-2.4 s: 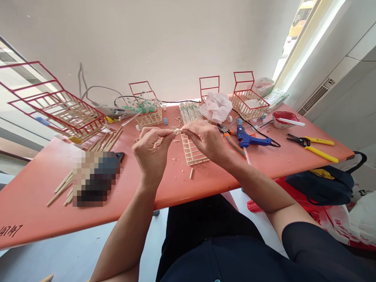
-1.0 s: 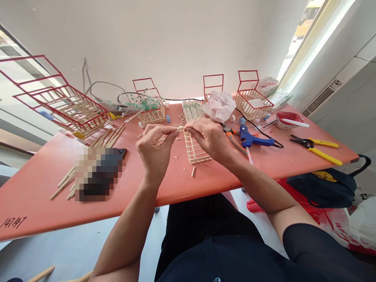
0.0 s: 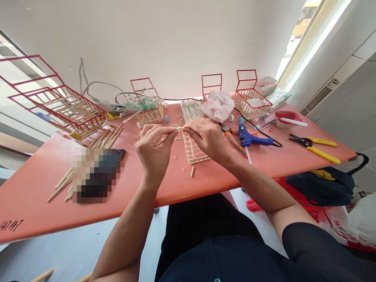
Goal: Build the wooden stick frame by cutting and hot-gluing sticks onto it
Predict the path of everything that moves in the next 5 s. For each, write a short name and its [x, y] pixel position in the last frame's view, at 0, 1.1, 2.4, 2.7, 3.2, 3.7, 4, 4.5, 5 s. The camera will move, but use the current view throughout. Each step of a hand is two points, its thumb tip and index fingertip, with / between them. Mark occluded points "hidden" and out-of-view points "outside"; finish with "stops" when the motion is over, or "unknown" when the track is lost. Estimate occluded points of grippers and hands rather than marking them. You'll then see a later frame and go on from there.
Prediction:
left hand: [177, 129]/[177, 132] [177, 130]/[178, 126] [178, 130]/[180, 127] [178, 131]/[180, 124] [178, 130]/[179, 123] [179, 131]/[179, 123] [179, 132]/[179, 128] stops

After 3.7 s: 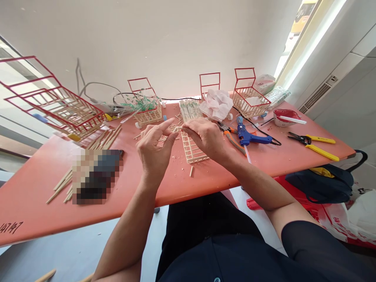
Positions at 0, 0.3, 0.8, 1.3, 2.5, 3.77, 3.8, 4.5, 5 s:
left hand: [177, 131]/[177, 122] [177, 132]/[177, 128] [177, 131]/[177, 129] [176, 131]/[178, 130] [172, 129]/[176, 135] [176, 130]/[178, 131] stops

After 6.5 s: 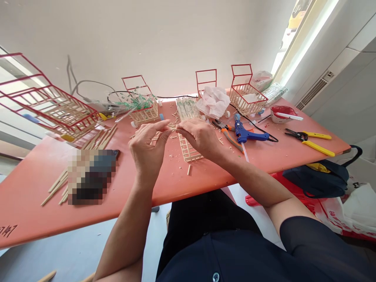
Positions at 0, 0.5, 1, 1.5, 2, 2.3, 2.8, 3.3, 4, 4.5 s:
left hand: [171, 128]/[171, 124] [172, 128]/[173, 131] [172, 129]/[170, 129] [172, 132]/[170, 132] [172, 130]/[173, 131] [173, 130]/[174, 127] [172, 130]/[171, 124] [171, 130]/[174, 129] [168, 129]/[166, 121] [168, 128]/[168, 125]
right hand: [172, 127]/[174, 132] [173, 128]/[174, 133] [171, 130]/[172, 132] [171, 134]/[172, 134] [172, 131]/[173, 132] [172, 130]/[174, 132] [173, 129]/[175, 132] [173, 130]/[173, 133] [173, 129]/[173, 123] [173, 128]/[172, 124]

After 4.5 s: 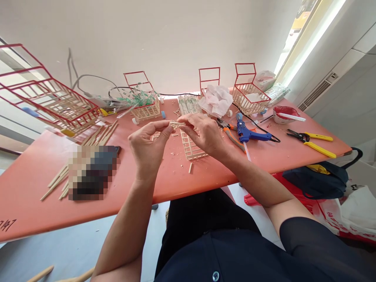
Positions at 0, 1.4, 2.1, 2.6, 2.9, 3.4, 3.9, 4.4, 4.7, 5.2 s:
left hand: [171, 126]/[171, 122] [174, 126]/[175, 127] [172, 127]/[175, 130] [170, 127]/[173, 130] [174, 128]/[178, 131] [178, 129]/[182, 132] [176, 128]/[179, 129] [175, 126]/[177, 130] [176, 127]/[177, 131] [176, 126]/[176, 128]
right hand: [176, 125]/[175, 122] [177, 127]/[175, 128] [177, 127]/[176, 128] [176, 127]/[174, 125] [175, 128]/[175, 124] [177, 127]/[177, 130] [176, 127]/[177, 124] [177, 124]/[180, 128] stops

